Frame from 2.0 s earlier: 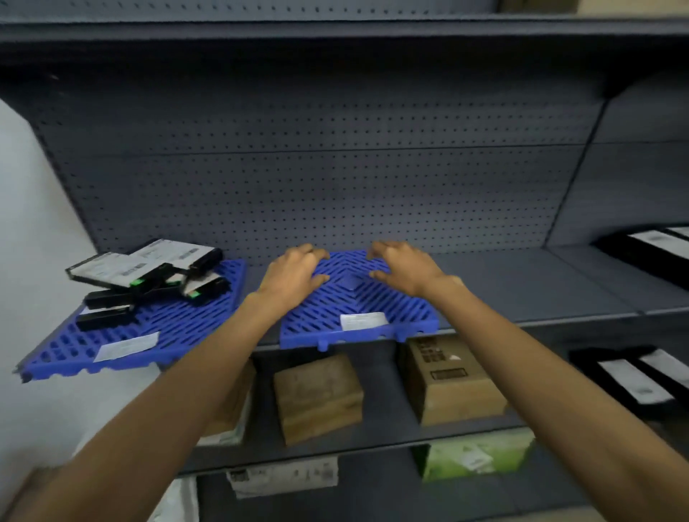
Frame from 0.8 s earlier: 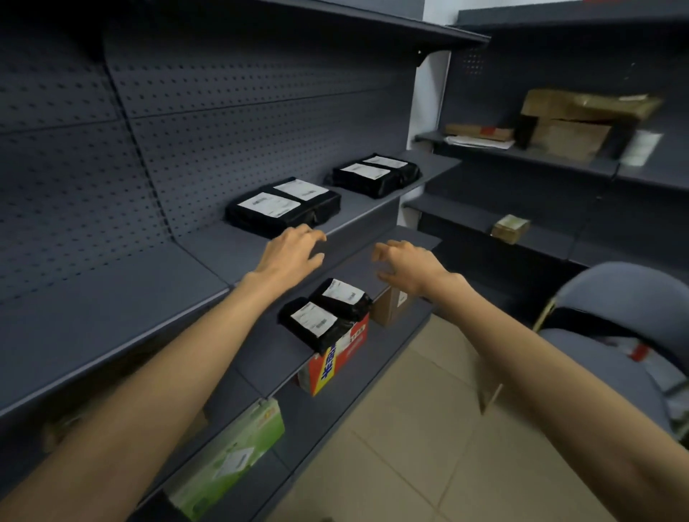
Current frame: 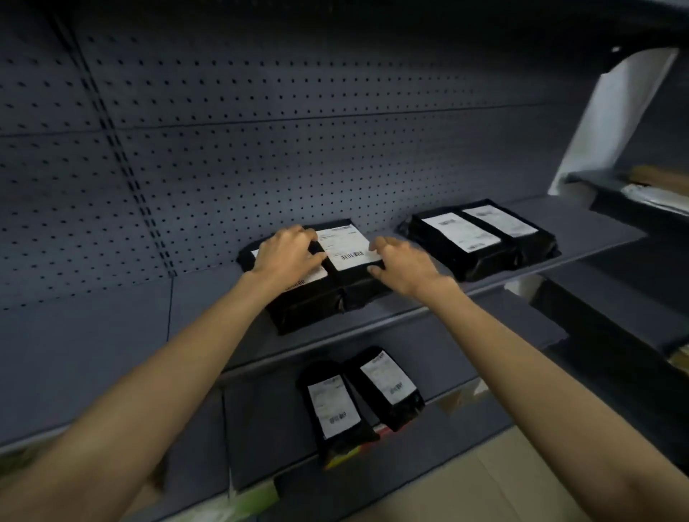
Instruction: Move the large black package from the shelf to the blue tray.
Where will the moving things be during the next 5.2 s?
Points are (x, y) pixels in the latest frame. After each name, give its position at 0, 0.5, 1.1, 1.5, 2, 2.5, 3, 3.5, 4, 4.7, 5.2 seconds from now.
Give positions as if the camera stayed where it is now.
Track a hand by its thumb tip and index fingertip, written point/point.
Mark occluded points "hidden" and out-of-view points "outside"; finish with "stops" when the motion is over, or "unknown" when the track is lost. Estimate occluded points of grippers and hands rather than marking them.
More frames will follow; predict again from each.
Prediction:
large black package with white label: (293, 286) (286, 277) (271, 288) (247, 279) outside hidden hidden outside outside outside outside
large black package with white label: (351, 258) (339, 258) (343, 260) (324, 256) (134, 279) outside outside outside outside outside outside
left hand: (324, 255)/(313, 238) (329, 268)/(293, 263) (318, 283)/(269, 279) (288, 295)/(251, 272) (32, 391)/outside unknown
right hand: (370, 268)/(375, 248) (331, 278)/(346, 248) (355, 288)/(350, 246) (339, 282)/(330, 244) (155, 329)/(131, 269) outside outside outside outside outside outside/(10, 478)

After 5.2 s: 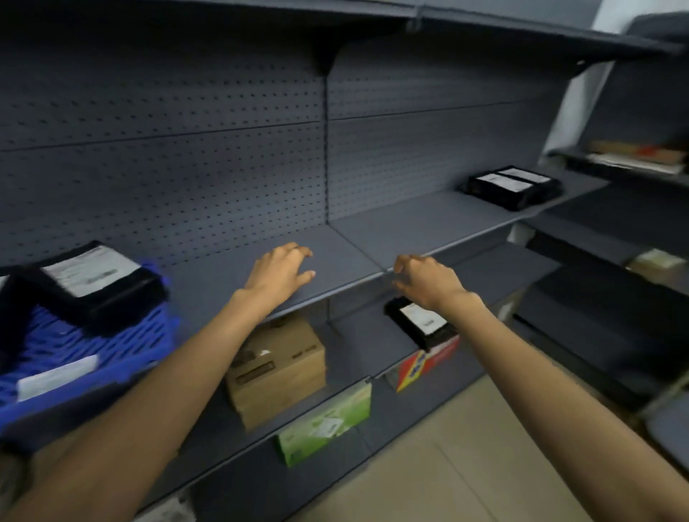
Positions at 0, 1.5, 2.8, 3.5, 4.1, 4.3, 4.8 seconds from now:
large black package with white label: (502, 188) (502, 188) (501, 187) (536, 173) (580, 219) (614, 260) (475, 329)
large black package with white label: (531, 181) (531, 181) (521, 180) (511, 174) (483, 217) (470, 244) (357, 288)
left hand: (312, 270)/(308, 251) (558, 199)/(549, 190) (524, 197)/(494, 190) (548, 194)/(542, 183) (581, 248)/(613, 251) (606, 290)/(671, 314) (487, 348)/(502, 417)
right hand: (395, 279)/(399, 266) (596, 206)/(596, 202) (533, 193)/(532, 170) (546, 187)/(535, 161) (549, 224)/(515, 191) (551, 250)/(507, 211) (454, 297)/(412, 245)

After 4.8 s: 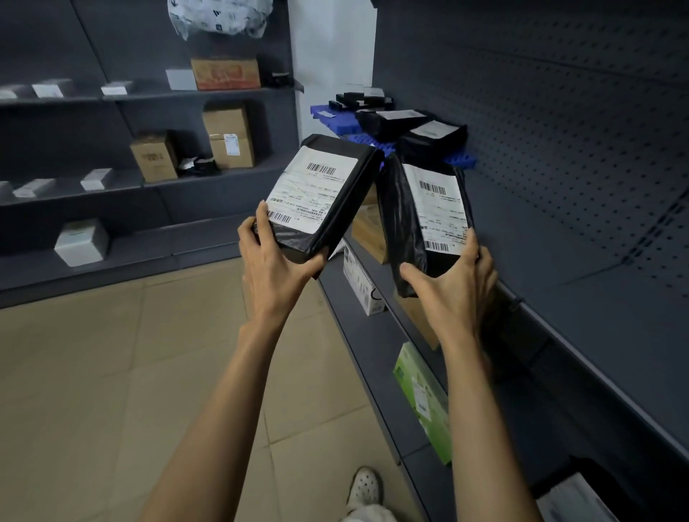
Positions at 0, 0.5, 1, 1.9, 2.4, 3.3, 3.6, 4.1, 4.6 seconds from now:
large black package with white label: (319, 197) (354, 109) (368, 84) (390, 90) (383, 90) hidden hidden hidden hidden
large black package with white label: (428, 219) (427, 136) (434, 118) (447, 126) (458, 127) (458, 127) hidden hidden hidden
left hand: (326, 249)/(263, 202) (358, 138)/(321, 107) (374, 103)/(356, 84) (390, 117)/(396, 100) (378, 127)/(385, 110) (406, 313)/(422, 310) (470, 480)/(491, 472) outside outside
right hand: (404, 264)/(476, 225) (403, 148)/(452, 127) (405, 114)/(444, 100) (422, 121)/(451, 102) (422, 133)/(435, 116) (415, 375)/(438, 380) outside outside outside

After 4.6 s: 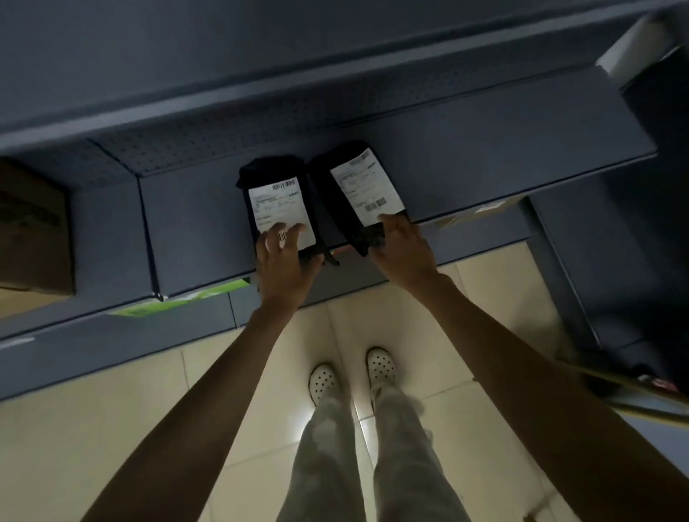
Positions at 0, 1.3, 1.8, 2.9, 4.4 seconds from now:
black bag package with white label: (280, 210) (248, 248) (82, 441) hidden hidden
black bag package with white label: (361, 194) (329, 212) (174, 356) hidden hidden
left hand: (319, 257)/(301, 229) (297, 270)/(223, 270) (136, 476)/outside unknown
right hand: (373, 247)/(383, 216) (327, 260)/(356, 203) (179, 445)/(200, 343) unknown

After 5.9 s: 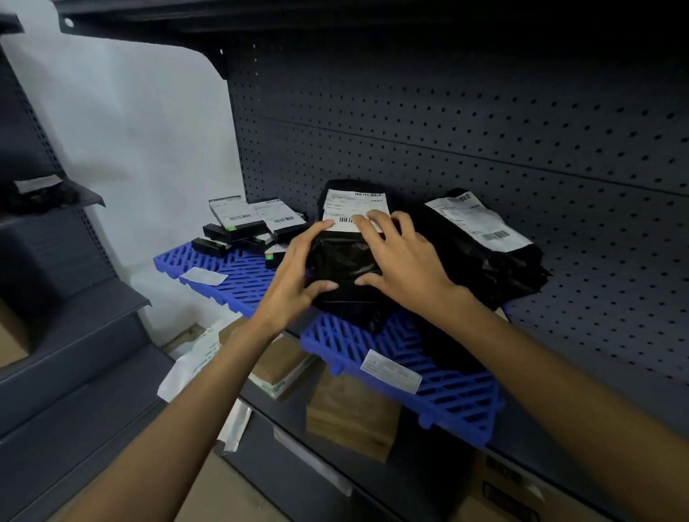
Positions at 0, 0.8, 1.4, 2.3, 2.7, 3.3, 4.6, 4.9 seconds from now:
black bag package with white label: (353, 231) (350, 231) (344, 224) (367, 230) (371, 239) (379, 240) (377, 223) (377, 223)
black bag package with white label: (479, 239) (479, 239) (479, 239) (479, 239) (479, 239) (479, 239) (541, 266) (534, 263)
left hand: (339, 283)/(328, 225) (340, 280)/(327, 225) (319, 268)/(315, 212) (345, 272)/(331, 213) (351, 300)/(339, 224) (355, 295)/(344, 224) (570, 300)/(563, 266) (581, 312)/(546, 270)
right hand: (358, 281)/(359, 216) (370, 271)/(355, 216) (346, 256)/(342, 209) (376, 288)/(380, 222) (363, 312)/(392, 230) (377, 312)/(393, 237) (599, 290)/(591, 263) (563, 298)/(566, 249)

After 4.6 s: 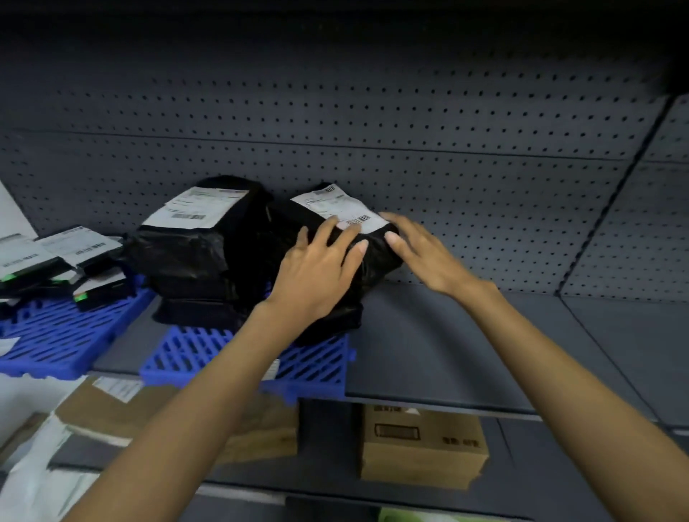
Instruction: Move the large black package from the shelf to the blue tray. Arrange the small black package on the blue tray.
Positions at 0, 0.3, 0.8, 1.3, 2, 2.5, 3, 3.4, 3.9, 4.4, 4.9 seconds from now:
black bag package with white label: (199, 226) (199, 226) (199, 226) (199, 226) (199, 226) (199, 226) (205, 225) (215, 224) (216, 225) (209, 228) (209, 228)
black bag package with white label: (342, 228) (358, 227) (374, 230) (344, 242) (323, 243) (293, 240) (287, 238) (291, 236) (286, 238) (283, 233) (283, 233)
left hand: (363, 250)/(358, 223) (378, 257)/(350, 231) (369, 268)/(347, 232) (325, 296)/(315, 239) (285, 326)/(296, 242) (270, 289)/(259, 231) (193, 273)/(177, 219) (203, 274)/(194, 225) (203, 277)/(195, 223) (129, 281)/(121, 222) (9, 292)/(3, 264)
right hand: (387, 236)/(381, 216) (370, 250)/(363, 209) (371, 256)/(359, 214) (352, 292)/(342, 229) (332, 325)/(341, 244) (304, 324)/(313, 243) (306, 329)/(282, 251) (305, 326)/(285, 249) (280, 311)/(287, 246) (179, 239)/(177, 211) (58, 257)/(73, 240)

